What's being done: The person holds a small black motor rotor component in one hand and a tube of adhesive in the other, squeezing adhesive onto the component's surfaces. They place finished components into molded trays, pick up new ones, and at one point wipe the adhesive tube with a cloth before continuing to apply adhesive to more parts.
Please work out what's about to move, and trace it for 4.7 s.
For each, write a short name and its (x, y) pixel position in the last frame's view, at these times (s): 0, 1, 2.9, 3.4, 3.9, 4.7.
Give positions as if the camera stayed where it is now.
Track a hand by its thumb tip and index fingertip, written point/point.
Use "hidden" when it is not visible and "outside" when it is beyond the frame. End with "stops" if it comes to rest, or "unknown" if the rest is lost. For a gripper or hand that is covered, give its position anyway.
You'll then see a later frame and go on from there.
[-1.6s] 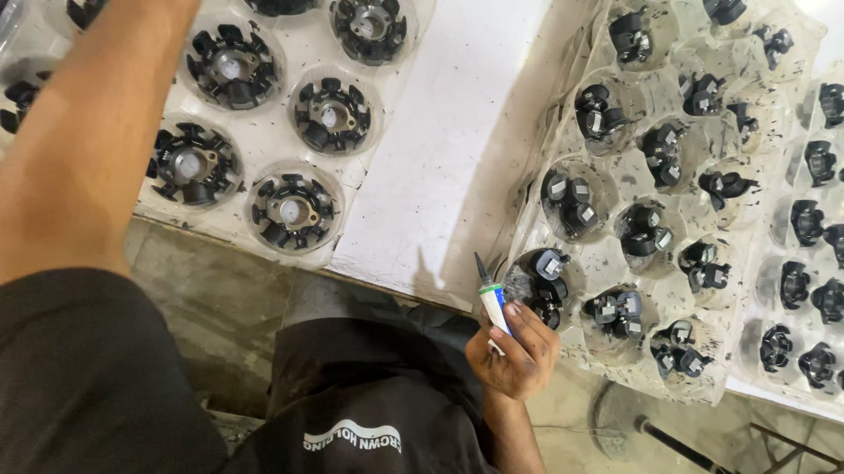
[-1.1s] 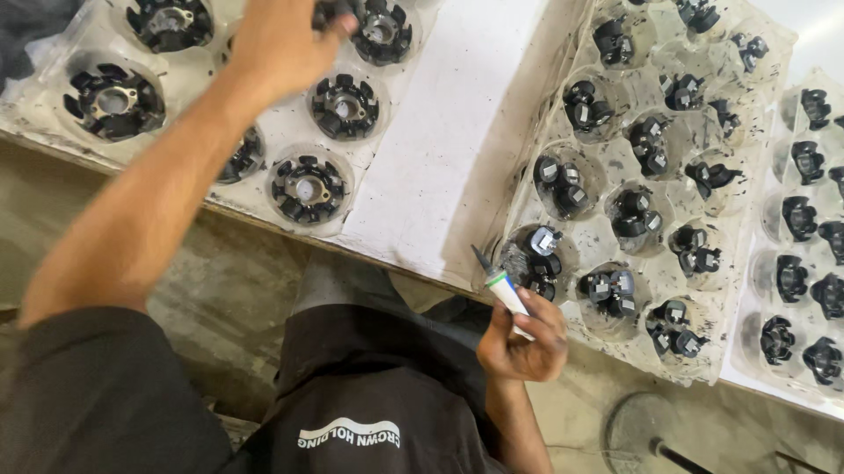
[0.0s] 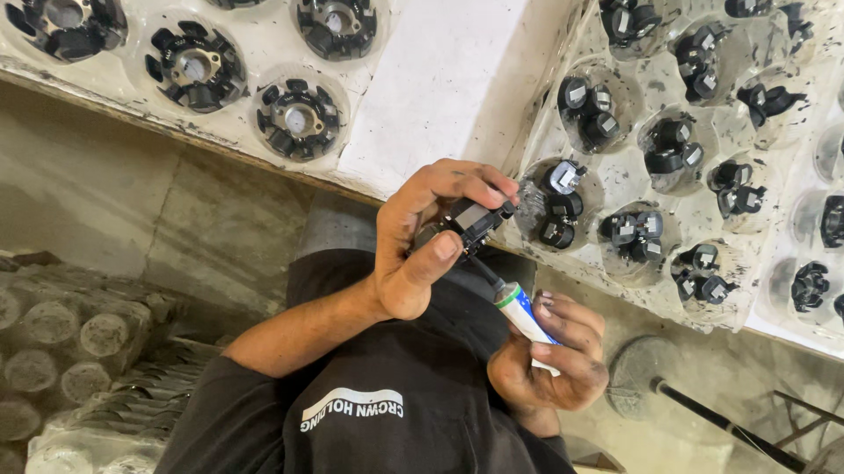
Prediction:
white and blue adhesive tube: (522, 316) (518, 307) (505, 284) (509, 294) (539, 288) (525, 306)
black motor rotor with metal hub: (464, 224) (453, 211) hidden hidden hidden hidden
black motor rotor with metal hub: hidden hidden hidden hidden outside (466, 191)
left hand: (451, 241)/(483, 200) (419, 196)/(461, 175) unknown
right hand: (519, 307)/(546, 341) (509, 302)/(539, 333) (494, 282)/(524, 314) (498, 290)/(522, 321) (533, 292)/(571, 320) (519, 297)/(545, 332)

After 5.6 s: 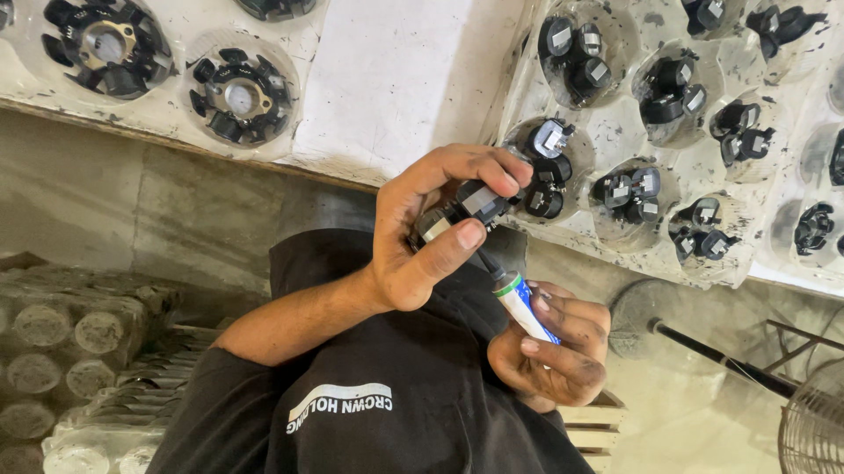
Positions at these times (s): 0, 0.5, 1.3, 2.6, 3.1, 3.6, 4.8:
white and blue adhesive tube: (521, 307) (548, 309) (524, 288) (530, 215) (534, 226) (543, 250) (514, 298)
black motor rotor with metal hub: (464, 213) (449, 208) (441, 200) hidden hidden hidden hidden
black motor rotor with metal hub: hidden hidden hidden hidden hidden outside (447, 207)
left hand: (469, 231)/(494, 191) (405, 189)/(451, 160) (396, 171)/(452, 156) unknown
right hand: (525, 303)/(540, 330) (544, 302)/(575, 340) (512, 280)/(543, 315) (521, 214)/(542, 241) (525, 225)/(549, 251) (534, 255)/(564, 279) (512, 289)/(536, 324)

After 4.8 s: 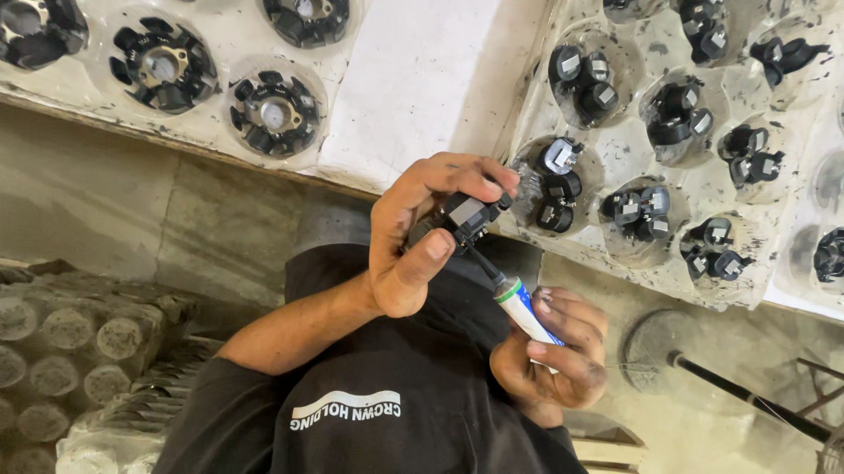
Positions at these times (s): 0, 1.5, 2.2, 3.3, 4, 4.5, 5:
white and blue adhesive tube: (522, 312) (537, 304) (520, 301) (534, 283) (543, 273) (547, 246) (544, 267)
black motor rotor with metal hub: hidden hidden hidden hidden hidden (430, 119) (428, 152)
left hand: (444, 238)/(479, 192) (405, 190)/(458, 174) (405, 192)/(457, 182) unknown
right hand: (520, 304)/(544, 338) (530, 297)/(557, 333) (509, 295)/(533, 328) (526, 283)/(558, 310) (537, 276)/(565, 302) (538, 262)/(575, 263) (534, 273)/(580, 292)

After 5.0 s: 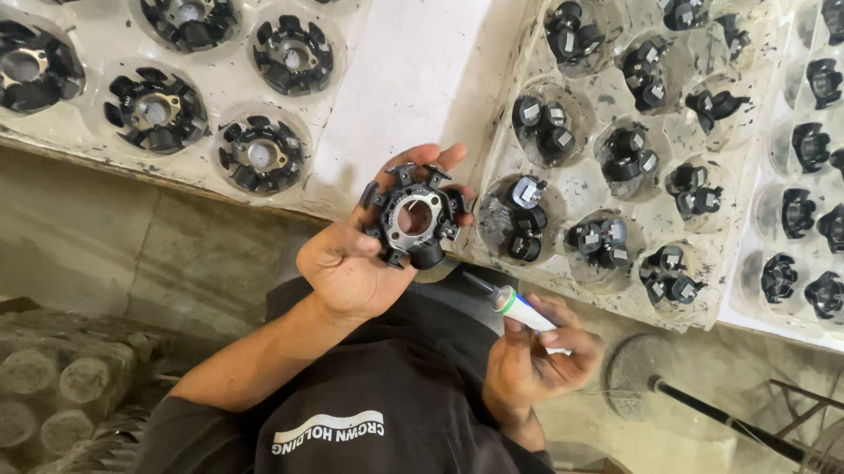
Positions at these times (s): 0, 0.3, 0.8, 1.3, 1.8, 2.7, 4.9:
white and blue adhesive tube: (522, 311) (513, 337) (500, 343) (501, 343) (509, 343) (507, 336) (491, 297)
black motor rotor with metal hub: (414, 216) (428, 247) (445, 263) (446, 258) (431, 253) (433, 251) hidden
left hand: (364, 242)/(428, 158) (422, 270)/(443, 216) (443, 289)/(465, 240) (443, 272)/(466, 234) (397, 252)/(429, 212) (392, 228)/(439, 214) outside
right hand: (514, 316)/(556, 334) (509, 331)/(548, 366) (501, 334)/(521, 370) (512, 347)/(523, 371) (506, 333)/(529, 366) (506, 332)/(527, 363) (493, 295)/(493, 321)

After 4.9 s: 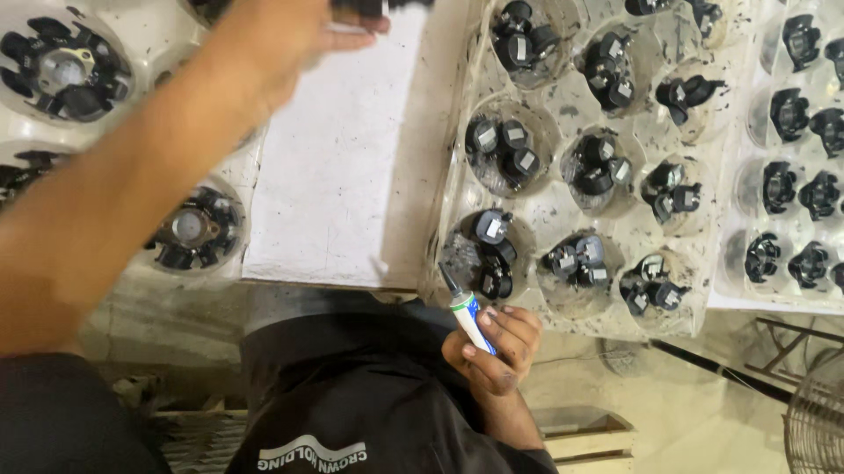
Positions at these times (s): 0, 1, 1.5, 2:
white and blue adhesive tube: (470, 324) (483, 388) stops
black motor rotor with metal hub: (376, 7) (400, 344) (410, 332) (400, 330)
left hand: outside (389, 359)/(415, 309) (407, 341)/(430, 299) (367, 318)/(404, 285)
right hand: (472, 319)/(474, 352) (481, 376)/(511, 416) (489, 375)/(501, 415) (484, 379)/(504, 415)

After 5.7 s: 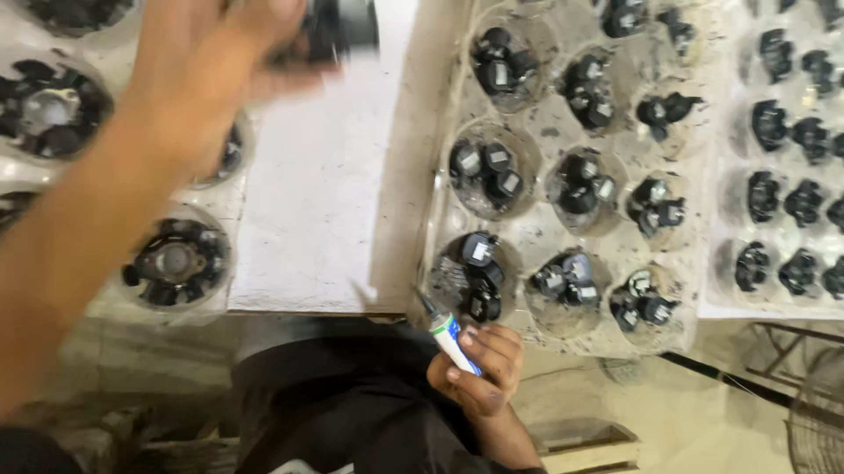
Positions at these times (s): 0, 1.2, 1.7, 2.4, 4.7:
white and blue adhesive tube: (452, 344) (474, 417) (467, 411) (475, 413) (464, 383)
black motor rotor with metal hub: hidden (392, 371) (399, 358) (377, 345) hidden
right hand: (454, 345)/(463, 373) (467, 409)/(500, 447) (479, 399)/(490, 442) (475, 404)/(499, 439) (461, 400)/(465, 405)

